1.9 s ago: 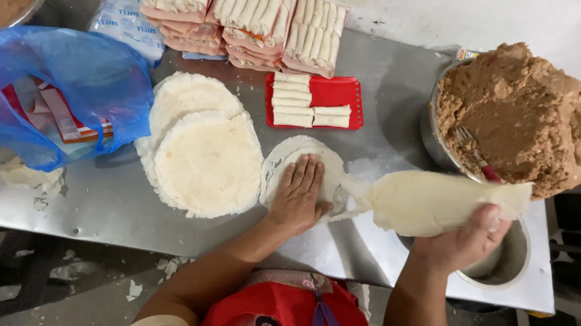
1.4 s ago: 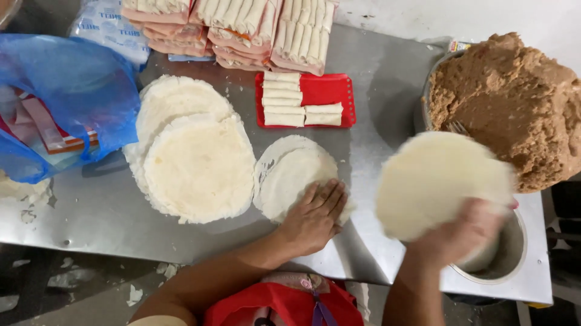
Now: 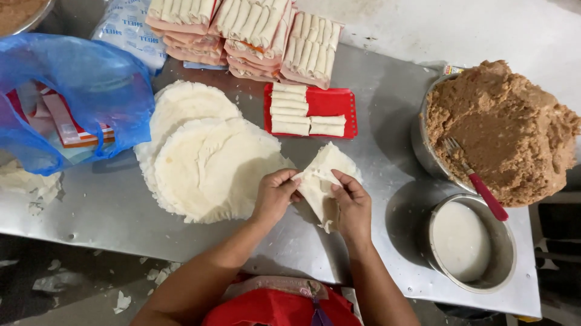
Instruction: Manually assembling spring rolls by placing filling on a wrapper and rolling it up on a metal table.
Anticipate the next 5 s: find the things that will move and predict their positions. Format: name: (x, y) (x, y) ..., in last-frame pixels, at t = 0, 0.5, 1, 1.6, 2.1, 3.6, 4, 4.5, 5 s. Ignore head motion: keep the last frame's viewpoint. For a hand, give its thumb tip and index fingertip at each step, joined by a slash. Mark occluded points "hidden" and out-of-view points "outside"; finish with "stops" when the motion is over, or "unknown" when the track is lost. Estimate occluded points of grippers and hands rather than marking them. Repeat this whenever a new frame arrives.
fork with red handle: (474, 177) (474, 177) (474, 177) (474, 177) (474, 177) (468, 171) (473, 151) (455, 178) (365, 219)
small stack of round wrappers: (329, 183) (332, 184) (311, 185) (303, 194) (236, 164) (207, 167) stops
thin wrapper / spring roll: hidden hidden (317, 176) (321, 174) (366, 183) (318, 186) stops
dollop of brown filling: hidden hidden hidden hidden hidden hidden hidden (425, 151) (312, 203)
left hand: (299, 181)/(305, 178) (317, 190)/(308, 176) (307, 169)/(307, 170) (308, 169)/(303, 172) (216, 149)/(210, 142) (307, 226)/(322, 222) (307, 224)/(318, 223) (294, 222)/(307, 217) (302, 218)/(302, 220)
right hand: (330, 185)/(331, 173) (337, 182)/(332, 183) (350, 181)/(332, 164) (322, 176)/(321, 181) (395, 167)/(388, 169) (469, 185)/(476, 179) (484, 174)/(468, 149) (461, 195)/(457, 176) (384, 227)/(368, 219)

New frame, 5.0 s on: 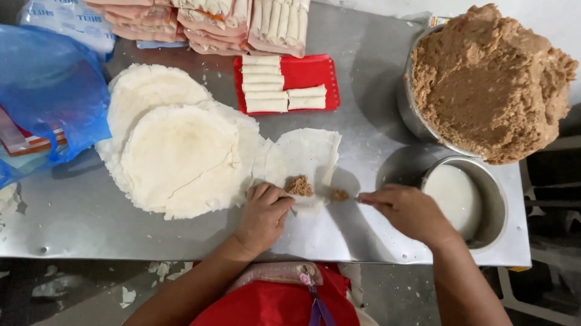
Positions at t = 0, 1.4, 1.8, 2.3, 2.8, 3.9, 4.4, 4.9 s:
fork with red handle: (356, 198) (441, 131) (460, 127) stops
left hand: (291, 203)/(292, 205) (300, 180)/(298, 184) (305, 191)/(306, 191) (309, 199)/(315, 192) (308, 198)/(314, 194) (297, 200)/(315, 195) (306, 199)/(317, 192) (305, 198)/(316, 190)
right hand: (376, 203)/(360, 196) (458, 149)/(456, 134) (357, 180)/(357, 164) (326, 196)/(329, 184) (318, 195)/(318, 178) (409, 236)/(428, 220) (322, 173)/(322, 150) (351, 166)/(351, 160)

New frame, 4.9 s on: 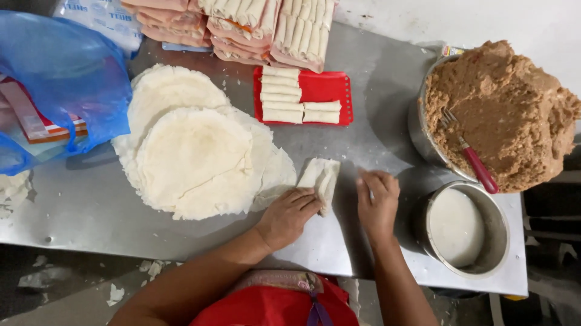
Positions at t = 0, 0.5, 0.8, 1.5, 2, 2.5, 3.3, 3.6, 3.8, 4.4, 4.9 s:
thin wrapper / spring roll: (319, 184) (319, 185) (322, 185) (321, 185) (328, 181) (323, 182) (330, 172) (325, 168) (331, 169) (322, 171) (333, 103)
left hand: (313, 207)/(325, 201) (291, 203)/(298, 189) (305, 195)/(307, 196) (313, 191)/(312, 190) (318, 188)/(314, 188) (318, 183)/(318, 181) (330, 188)/(332, 159) (325, 142)/(330, 143) (319, 173)/(331, 163) (326, 174)/(330, 166) (294, 140)/(284, 102)
right hand: (359, 180)/(360, 174) (313, 216)/(318, 200) (317, 209)/(325, 192) (318, 200)/(322, 193) (330, 181)/(332, 183) (323, 188)/(326, 183) (346, 174)/(335, 168) (355, 175)/(342, 165) (349, 180)/(337, 163) (329, 179)/(330, 167) (343, 97)/(343, 94)

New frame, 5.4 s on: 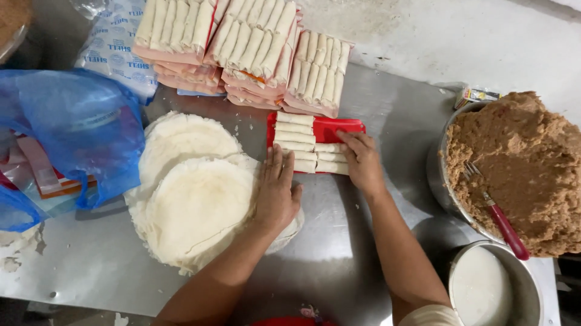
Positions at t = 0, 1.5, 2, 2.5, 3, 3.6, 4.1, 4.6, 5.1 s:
fork with red handle: (494, 208) (494, 208) (494, 208) (494, 208) (494, 208) (494, 208) (494, 208) (495, 209) (505, 219)
thin wrapper / spring roll: (287, 230) (274, 243) (298, 241) (360, 210) (351, 232) (357, 225) (342, 235) stops
torn scrap of wrapper: hidden hidden hidden hidden (315, 213) (309, 208) (281, 215) stops
left hand: (299, 187)/(292, 154) (237, 234)/(239, 210) (295, 240)/(296, 231) (355, 192)/(352, 182) (310, 252)/(321, 248) (302, 220)/(302, 219) (316, 272)/(321, 263) (316, 264)/(323, 263) (318, 267)/(320, 267)
right hand: (343, 146)/(340, 132) (298, 229)/(294, 224) (307, 234)/(307, 223) (375, 210)/(380, 176) (338, 279)/(342, 261) (340, 251)/(342, 251) (494, 253)/(513, 244) (502, 222)/(505, 216) (520, 249)/(509, 210)

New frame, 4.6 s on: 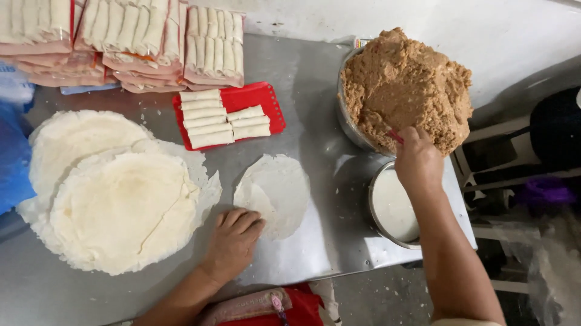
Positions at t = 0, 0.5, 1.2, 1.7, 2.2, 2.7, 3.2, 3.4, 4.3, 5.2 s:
fork with red handle: (393, 135) (402, 141) (299, 218) (306, 219) (315, 216) (310, 196) (400, 139) stops
thin wrapper / spring roll: (272, 195) (272, 195) (272, 195) (272, 195) (272, 195) (272, 195) (274, 189) (277, 183) (275, 190) (279, 195)
left hand: (257, 228)/(263, 225) (259, 230)/(261, 230) (263, 225)/(258, 231) (260, 226)/(258, 229) (261, 226)/(258, 230) (260, 228)/(259, 230) (260, 210)/(268, 212) (272, 196)/(273, 197) (277, 214)/(282, 212) (267, 222)/(279, 208)
right hand: (401, 144)/(404, 140) (417, 162)/(405, 134) (316, 228)/(303, 218) (320, 223)/(309, 216) (332, 216)/(322, 213) (322, 211)/(318, 202) (402, 159)/(395, 138) (292, 213)/(291, 204) (297, 215)/(298, 209) (288, 230)/(287, 208)

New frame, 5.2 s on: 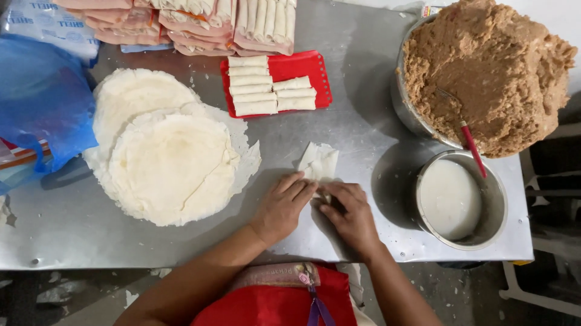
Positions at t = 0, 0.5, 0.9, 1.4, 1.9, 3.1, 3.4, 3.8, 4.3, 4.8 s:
thin wrapper / spring roll: (318, 171) (319, 170) (316, 167) (317, 170) (316, 169) (320, 166) (324, 161) (321, 155) (328, 149) (324, 149)
left hand: (302, 197)/(315, 185) (301, 196)/(318, 186) (305, 195)/(317, 186) (302, 197)/(321, 179) (295, 198)/(306, 168) (313, 164)/(309, 164) (314, 167)/(312, 170) (312, 148)/(313, 146) (320, 157)/(327, 145) (328, 153)/(335, 142)
right hand: (321, 208)/(323, 186) (406, 217)/(425, 198) (327, 177)/(326, 150) (355, 164)/(356, 151) (307, 202)/(310, 183) (323, 170)/(328, 169) (326, 163)/(330, 161) (333, 156)/(337, 154) (347, 153)/(335, 145) (332, 154)/(335, 139)

